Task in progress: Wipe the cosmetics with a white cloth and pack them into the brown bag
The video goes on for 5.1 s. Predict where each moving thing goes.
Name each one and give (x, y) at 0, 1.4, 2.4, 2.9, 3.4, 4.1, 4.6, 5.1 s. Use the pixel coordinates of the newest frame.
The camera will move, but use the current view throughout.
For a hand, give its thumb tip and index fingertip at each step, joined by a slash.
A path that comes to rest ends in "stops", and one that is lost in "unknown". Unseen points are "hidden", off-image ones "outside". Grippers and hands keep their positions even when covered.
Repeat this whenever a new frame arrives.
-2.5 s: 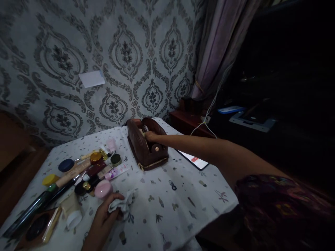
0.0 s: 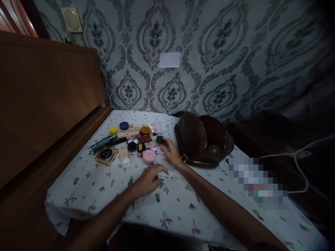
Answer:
white cloth: (164, 176) hidden (123, 184) (139, 177) (145, 174) (152, 170) (156, 172) (149, 174)
square gold and black compact: (107, 155) (103, 157) (152, 173) (150, 186) (150, 184) (151, 181) stops
left hand: (157, 182)/(167, 177) (160, 179)/(165, 174) (121, 182)/(124, 179) (144, 184)/(148, 179) (143, 188)/(150, 176) (149, 176)/(152, 171) (151, 175)/(158, 171) (146, 171)/(150, 176)
right hand: (161, 146)/(161, 139) (101, 166)/(105, 154) (156, 192)/(152, 166) (157, 203)/(155, 176) (158, 204)/(159, 175) (158, 197)/(159, 161) stops

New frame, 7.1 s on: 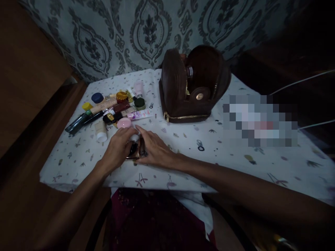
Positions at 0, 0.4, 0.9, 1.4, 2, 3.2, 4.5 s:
white cloth: (135, 137) (136, 143) (134, 157) (126, 154) (112, 156) (116, 152) (122, 151)
left hand: (129, 141)/(139, 135) (128, 148)/(143, 144) (126, 157)/(141, 161) (118, 161)/(130, 167) (110, 156)/(118, 157) (110, 156)/(121, 150) (117, 154)/(127, 149)

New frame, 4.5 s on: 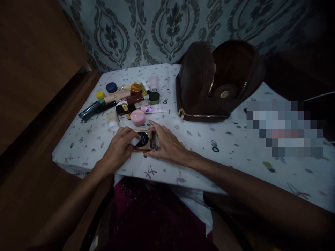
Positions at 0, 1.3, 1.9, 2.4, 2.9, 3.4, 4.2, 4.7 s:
white cloth: (135, 142) (148, 153) (123, 136) (120, 132) (122, 133) (119, 139) (124, 139) (120, 137)
square gold and black compact: (143, 140) (141, 138) (140, 141) (141, 137) (140, 138) (142, 136) (139, 150) (141, 143)
left hand: (129, 143)/(140, 140) (141, 152)/(156, 153) (124, 141)/(130, 133) (122, 136)/(125, 128) (124, 139)/(128, 131) (121, 145)/(125, 136) (125, 144)/(129, 137) (124, 142)/(125, 134)
right hand: (146, 153)/(146, 120) (148, 152)/(146, 119) (145, 153)/(142, 127) (140, 148)/(140, 126) (140, 148)/(136, 129) (139, 145)/(136, 127) (148, 156)/(132, 143) (141, 154)/(140, 138)

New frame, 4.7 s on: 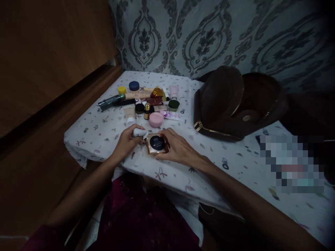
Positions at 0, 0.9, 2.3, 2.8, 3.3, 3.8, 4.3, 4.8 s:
white cloth: (139, 132) (141, 138) (142, 136) (143, 137) (145, 139) (146, 135) (154, 136) (158, 134)
square gold and black compact: (158, 144) (157, 143) (161, 141) (162, 142) (159, 140) (163, 135) (165, 140) (168, 143)
left hand: (142, 138)/(144, 131) (143, 143)/(146, 136) (145, 141)/(147, 135) (143, 141)/(148, 134) (143, 145)/(148, 138) (143, 139)/(152, 131) (149, 140)/(161, 133) (154, 137)/(164, 133)
right hand: (155, 154)/(157, 138) (161, 154)/(153, 133) (160, 154)/(160, 131) (164, 155)/(159, 132) (155, 152)/(156, 133) (154, 141)/(156, 128) (163, 140)/(165, 141) (170, 154)/(174, 133)

